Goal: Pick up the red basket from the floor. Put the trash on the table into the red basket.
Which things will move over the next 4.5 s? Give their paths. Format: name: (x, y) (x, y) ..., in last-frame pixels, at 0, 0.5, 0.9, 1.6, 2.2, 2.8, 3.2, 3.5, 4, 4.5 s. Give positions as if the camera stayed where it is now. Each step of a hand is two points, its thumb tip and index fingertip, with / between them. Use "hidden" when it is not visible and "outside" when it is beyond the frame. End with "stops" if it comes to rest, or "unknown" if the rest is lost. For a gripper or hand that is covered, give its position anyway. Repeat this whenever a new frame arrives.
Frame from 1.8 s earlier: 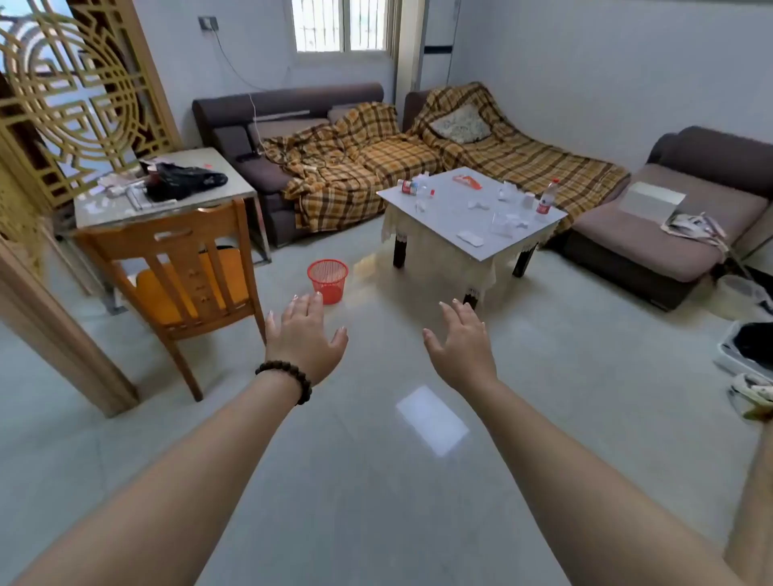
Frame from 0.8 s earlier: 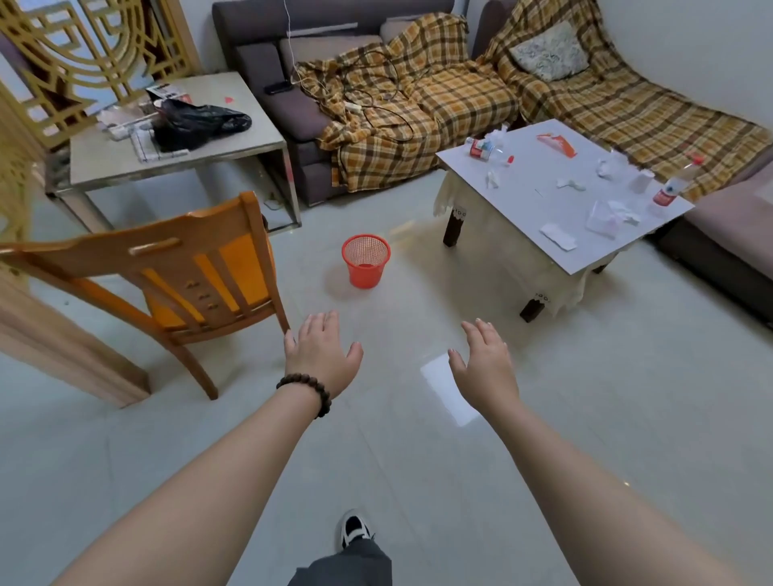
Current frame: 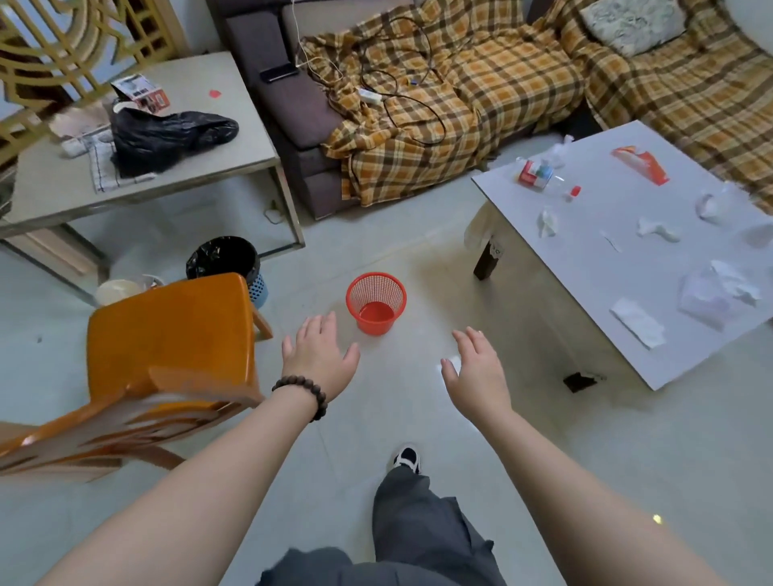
red plastic mesh basket: (376, 302) (376, 302) (376, 302) (378, 306) (385, 252) (415, 178) (462, 165) (481, 154) (472, 158) (479, 140)
clear bottle with red cap: (546, 179) (546, 179) (546, 179) (546, 179) (546, 179) (546, 179) (546, 179) (546, 179) (545, 177) (545, 140)
left hand: (352, 339)/(329, 310) (356, 257)/(339, 241) (342, 236)/(332, 226) (357, 292)/(348, 290) (349, 229)/(349, 219) (382, 137)/(385, 125) (434, 120)/(440, 109) (463, 107)/(464, 101) (464, 117)/(462, 109) (471, 96)/(467, 93)
right hand: (448, 357)/(457, 330) (420, 269)/(427, 254) (398, 243)/(406, 236) (391, 293)/(407, 288) (412, 237)/(414, 229) (456, 162)/(462, 150) (506, 153)/(507, 143) (529, 140)/(532, 143) (544, 182)/(549, 168) (541, 137)/(556, 133)

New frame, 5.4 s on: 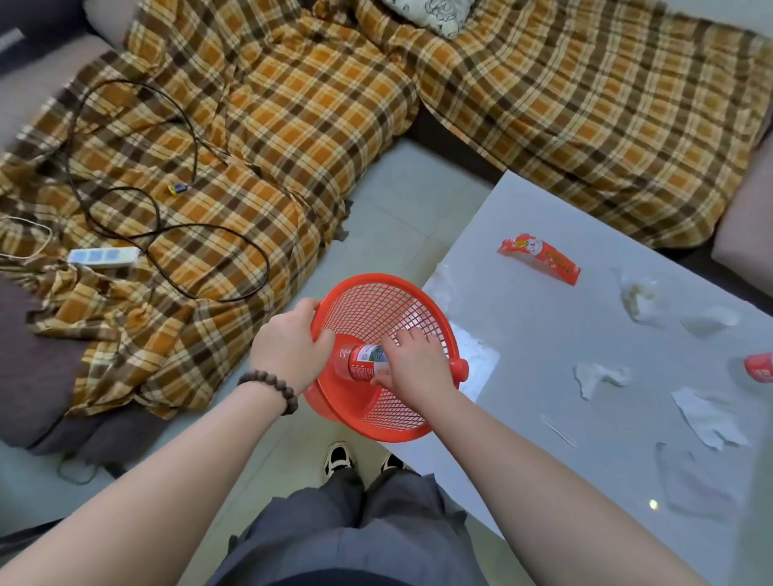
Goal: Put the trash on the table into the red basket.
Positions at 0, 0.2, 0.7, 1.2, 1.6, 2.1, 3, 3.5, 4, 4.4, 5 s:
red plastic mesh basket: (377, 353) (377, 352) (389, 363) (394, 372) (407, 366) (389, 349) (346, 349) (376, 343) (420, 352) (453, 375) (512, 439)
clear bottle with red cap: (384, 362) (386, 358) (412, 368) (413, 379) (423, 364) (396, 352) (366, 341) (384, 338) (435, 357) (472, 387) (535, 440)
small crumpled white tissue: (472, 451) (472, 451) (472, 451) (470, 431) (448, 367) (364, 395) (340, 378) (357, 379) (398, 396) (431, 421) (518, 492)
wadded thin plastic bag: (443, 288) (443, 288) (443, 288) (443, 288) (443, 288) (443, 288) (425, 320) (411, 304) (379, 356) (412, 377) (491, 461)
left hand: (327, 318)/(322, 303) (329, 318)/(322, 305) (346, 335)/(339, 315) (356, 345)/(351, 321) (359, 338)/(352, 321) (331, 332)/(322, 318) (300, 345)/(285, 328) (321, 329)/(315, 317) (367, 324)/(358, 311) (409, 347)/(396, 335) (478, 456)/(456, 440)
right hand: (373, 370)/(387, 341) (392, 360)/(406, 340) (479, 453)/(502, 425) (484, 441)/(476, 433) (458, 377)/(451, 359) (406, 355)/(405, 323) (441, 325)/(430, 309) (424, 324)/(417, 291) (434, 366)/(446, 326) (567, 472)/(588, 442) (605, 481)/(605, 453)

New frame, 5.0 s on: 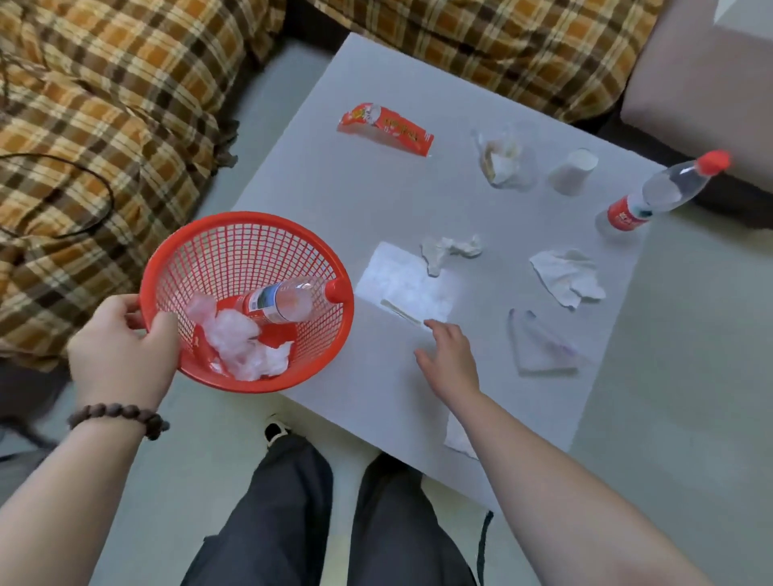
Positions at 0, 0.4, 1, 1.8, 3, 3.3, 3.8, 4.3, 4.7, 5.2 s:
red plastic mesh basket: (248, 302) (258, 347) (282, 368) (287, 418) (534, 514) (439, 583) outside outside (498, 544) (522, 460)
clear bottle with red cap: (287, 302) (293, 334) (302, 358) (319, 415) (568, 495) (463, 535) (434, 559) (439, 562) (483, 499) (533, 427)
small crumpled white tissue: (263, 360) (277, 390) (282, 422) (280, 490) (570, 578) outside outside outside hidden hidden
wadded thin plastic bag: (226, 330) (240, 367) (239, 396) (234, 453) (528, 573) outside outside outside outside (521, 524)
small thin white stick: (402, 312) (394, 309) (333, 296) (307, 463) (457, 554) (490, 575) outside outside hidden hidden
flat folded white tissue: (460, 436) (460, 436) (460, 436) (460, 436) (460, 436) (460, 436) (465, 435) (494, 474) (475, 551) (520, 479)
left hand: (162, 315)/(156, 306) (179, 365)/(172, 359) (198, 383)/(191, 383) (183, 418)/(177, 407) outside/(467, 579) outside outside outside outside (512, 535)/(482, 532)
right hand: (419, 349)/(427, 321) (400, 317)/(399, 301) (353, 301)/(344, 301) (374, 413)/(421, 353) (609, 471)/(584, 419) (523, 471)/(504, 438) (496, 457)/(476, 448) (527, 499)/(510, 493) (503, 554)/(468, 529) (566, 373)/(542, 336)

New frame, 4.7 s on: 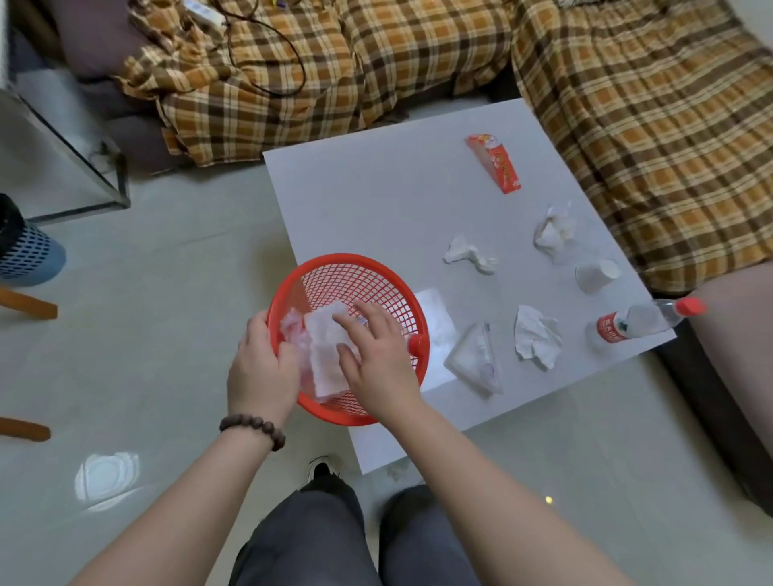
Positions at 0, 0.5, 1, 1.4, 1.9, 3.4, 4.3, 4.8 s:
red plastic mesh basket: (348, 338) (401, 329) (409, 354) (426, 352) (485, 335) (530, 301) (456, 324) (496, 293)
clear bottle with red cap: (359, 332) (424, 325) (430, 338) (443, 340) (511, 323) (550, 292) (472, 308) (507, 305)
wadded thin plastic bag: (295, 338) (365, 341) (382, 368) (390, 370) hidden hidden hidden hidden
flat folded white tissue: (330, 348) (397, 346) (413, 366) (422, 366) (450, 343) (508, 329) (457, 349) (489, 323)
flat clear plastic bag: (476, 358) (476, 358) (477, 343) (506, 303) (437, 334) hidden hidden hidden
large crumpled white tissue: (537, 336) (537, 336) (537, 336) (537, 336) (537, 336) (483, 292) (447, 316) (485, 287)
twisted white tissue: (469, 254) (469, 254) (469, 254) (469, 254) (469, 254) hidden (458, 264) (490, 246)
left hand: (282, 339)/(280, 316) (361, 336)/(345, 330) (369, 384)/(358, 366) (383, 373)/(369, 359) (440, 348)/(418, 328) (493, 303)/(475, 288) (419, 341)/(414, 319) (459, 305)/(453, 283)
right hand: (345, 344)/(339, 319) (476, 362)/(481, 331) (473, 360)/(461, 340) (488, 311)/(494, 284) (428, 367)/(412, 320) (484, 322)/(472, 302) (478, 282)/(464, 272) (514, 258)/(502, 249)

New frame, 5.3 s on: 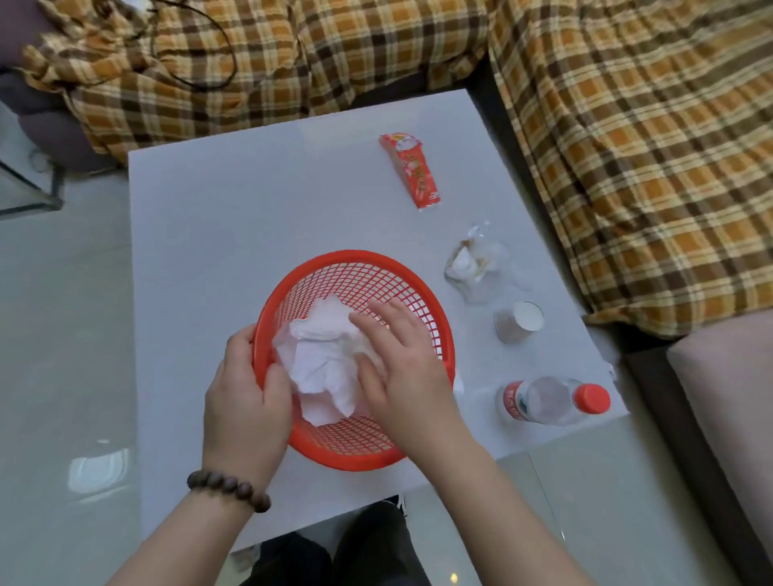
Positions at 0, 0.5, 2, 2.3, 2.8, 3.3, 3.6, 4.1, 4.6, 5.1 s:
red plastic mesh basket: (354, 359) (348, 380) outside outside outside (764, 186) (626, 227) (558, 317) (659, 410) (685, 401)
clear bottle with red cap: (343, 383) (395, 382) outside outside outside outside (670, 209) (545, 269) (606, 352) (640, 353)
flat folded white tissue: (321, 406) (318, 449) hidden hidden hidden hidden hidden hidden hidden hidden
large crumpled white tissue: (321, 360) (323, 392) outside outside outside outside (667, 264) (582, 334) (662, 394) (696, 393)
twisted white tissue: (329, 324) (342, 375) hidden hidden hidden hidden hidden hidden hidden hidden
clear bottle with red cap: (551, 400) (543, 397) (442, 531) (738, 486) outside (714, 183) (583, 217) (504, 333) (607, 421) (637, 413)
left hand: (272, 358)/(272, 327) (256, 388)/(254, 350) outside (654, 539)/(661, 518) outside (686, 190)/(677, 179) (587, 290)/(566, 270) (619, 411)/(593, 426) outside/(769, 501) outside
right hand: (363, 346)/(354, 310) (548, 395)/(546, 377) outside/(730, 464) outside outside outside (655, 158)/(616, 109) (504, 232)/(451, 234) (547, 302)/(488, 308) (526, 315)/(505, 327)

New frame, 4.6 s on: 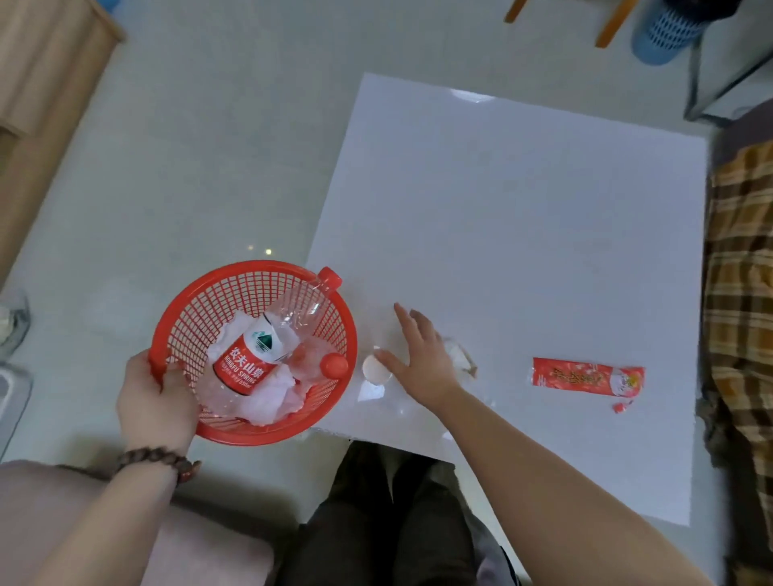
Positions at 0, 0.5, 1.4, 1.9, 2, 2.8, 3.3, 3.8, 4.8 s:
red plastic mesh basket: (254, 352) (244, 389) (344, 356) (302, 368) (299, 374) (476, 356) (542, 372) (507, 382) (597, 414)
clear bottle with red cap: (312, 360) (293, 395) (397, 376) (350, 382) (349, 388) (501, 391) (612, 393) (555, 398) hidden
large crumpled white tissue: (257, 389) (237, 424) (331, 398) (296, 416) (296, 424) hidden hidden hidden hidden
clear bottle with red cap: (271, 338) (256, 375) (355, 344) (315, 357) (314, 363) (502, 331) (559, 352) (525, 359) (610, 400)
white paper cup: (377, 367) (373, 339) (330, 301) (291, 319) (288, 326) (470, 309) (548, 324) (515, 327) (640, 349)
clear bag with food scraps: (459, 359) (459, 359) (459, 359) (459, 359) (444, 373) (530, 453) (578, 439) (577, 439) (674, 518)
red snack wrapper: (587, 377) (587, 377) (587, 377) (587, 377) (587, 377) (587, 377) (587, 377) (587, 375) (595, 361)
left hand: (169, 364)/(165, 352) (163, 401)/(158, 391) (260, 353)/(258, 335) (224, 377)/(216, 361) (220, 385)/(211, 367) (394, 352)/(395, 342) (462, 371)/(463, 357) (445, 379)/(445, 365) (516, 396)/(522, 376)
right hand: (376, 347)/(398, 301) (377, 351)/(378, 329) (387, 313)/(409, 256) (440, 395)/(435, 358) (451, 390)/(437, 368) (483, 426)/(490, 366) (603, 449)/(574, 392) (580, 395)/(579, 356) (693, 410)/(669, 390)

